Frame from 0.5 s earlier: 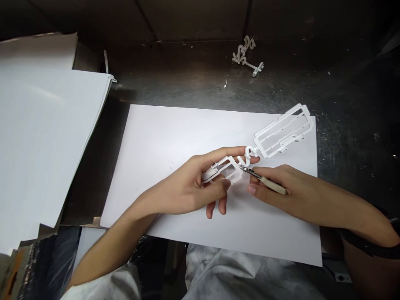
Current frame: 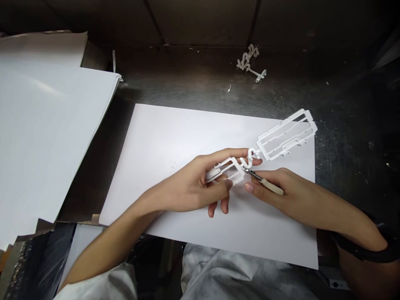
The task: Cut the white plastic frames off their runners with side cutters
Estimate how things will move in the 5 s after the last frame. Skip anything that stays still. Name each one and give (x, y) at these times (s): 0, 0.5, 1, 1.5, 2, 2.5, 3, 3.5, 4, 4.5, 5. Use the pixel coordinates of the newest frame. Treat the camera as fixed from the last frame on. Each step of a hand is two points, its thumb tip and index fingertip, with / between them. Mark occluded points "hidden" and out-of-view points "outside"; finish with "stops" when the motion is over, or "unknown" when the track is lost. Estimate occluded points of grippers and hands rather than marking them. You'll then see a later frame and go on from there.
side cutters with cream handles: (261, 180) (256, 174) (289, 147) (296, 141) (294, 143) (296, 139) (294, 136) (282, 151) (281, 141) (279, 143) (270, 163)
white plastic frame: (224, 173) (223, 169) (221, 171) (230, 156) (222, 157) (222, 160) (223, 154) stops
white plastic frame: (287, 134) (262, 142) (268, 159) (258, 154) (253, 161) (253, 160) (255, 156) (246, 169) (193, 145) (196, 148) (223, 150)
white S-shaped plastic runner: (251, 157) (250, 153) (247, 168) (263, 115) (259, 122) (256, 122) (259, 121) (247, 131) (194, 103) (198, 106) (243, 114)
left hand: (231, 185)/(256, 153) (238, 179)/(252, 150) (236, 181)/(251, 167) (242, 148)/(240, 143) (245, 161)/(238, 147) (245, 160)/(239, 148) (233, 153)/(235, 148) (247, 161)/(242, 151) (203, 135)/(214, 124) (208, 132)/(213, 139) (226, 138)/(224, 146)
right hand: (243, 184)/(260, 204) (240, 177)/(258, 196) (267, 156)/(265, 148) (269, 145)/(273, 158) (268, 146)/(273, 171) (267, 144)/(269, 160) (270, 142)/(271, 154) (258, 155)/(261, 163) (262, 150)/(253, 156) (258, 157)/(251, 148) (251, 164)/(262, 180)

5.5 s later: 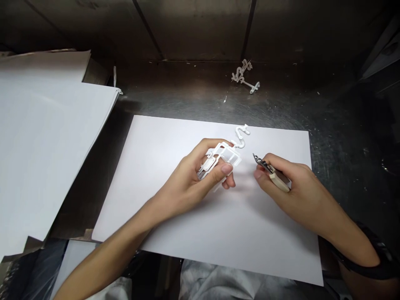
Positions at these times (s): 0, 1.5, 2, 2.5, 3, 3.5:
side cutters with cream handles: (269, 171) (259, 185) (258, 189) (257, 187) (261, 176) (286, 150)
white plastic frame: (219, 165) (222, 181) (221, 183) (219, 178) (222, 183) (209, 164)
white S-shaped plastic runner: (241, 136) (248, 164) (247, 168) (247, 165) (249, 173) (258, 125)
left hand: (232, 165)/(234, 153) (235, 192)/(253, 162) (231, 193)/(253, 165) (232, 185)/(249, 162) (239, 188)/(246, 174) (223, 163)/(224, 146)
right hand: (257, 176)/(274, 186) (247, 191)/(257, 206) (242, 195)/(256, 212) (241, 189)/(261, 208) (244, 179)/(246, 175) (261, 158)/(270, 135)

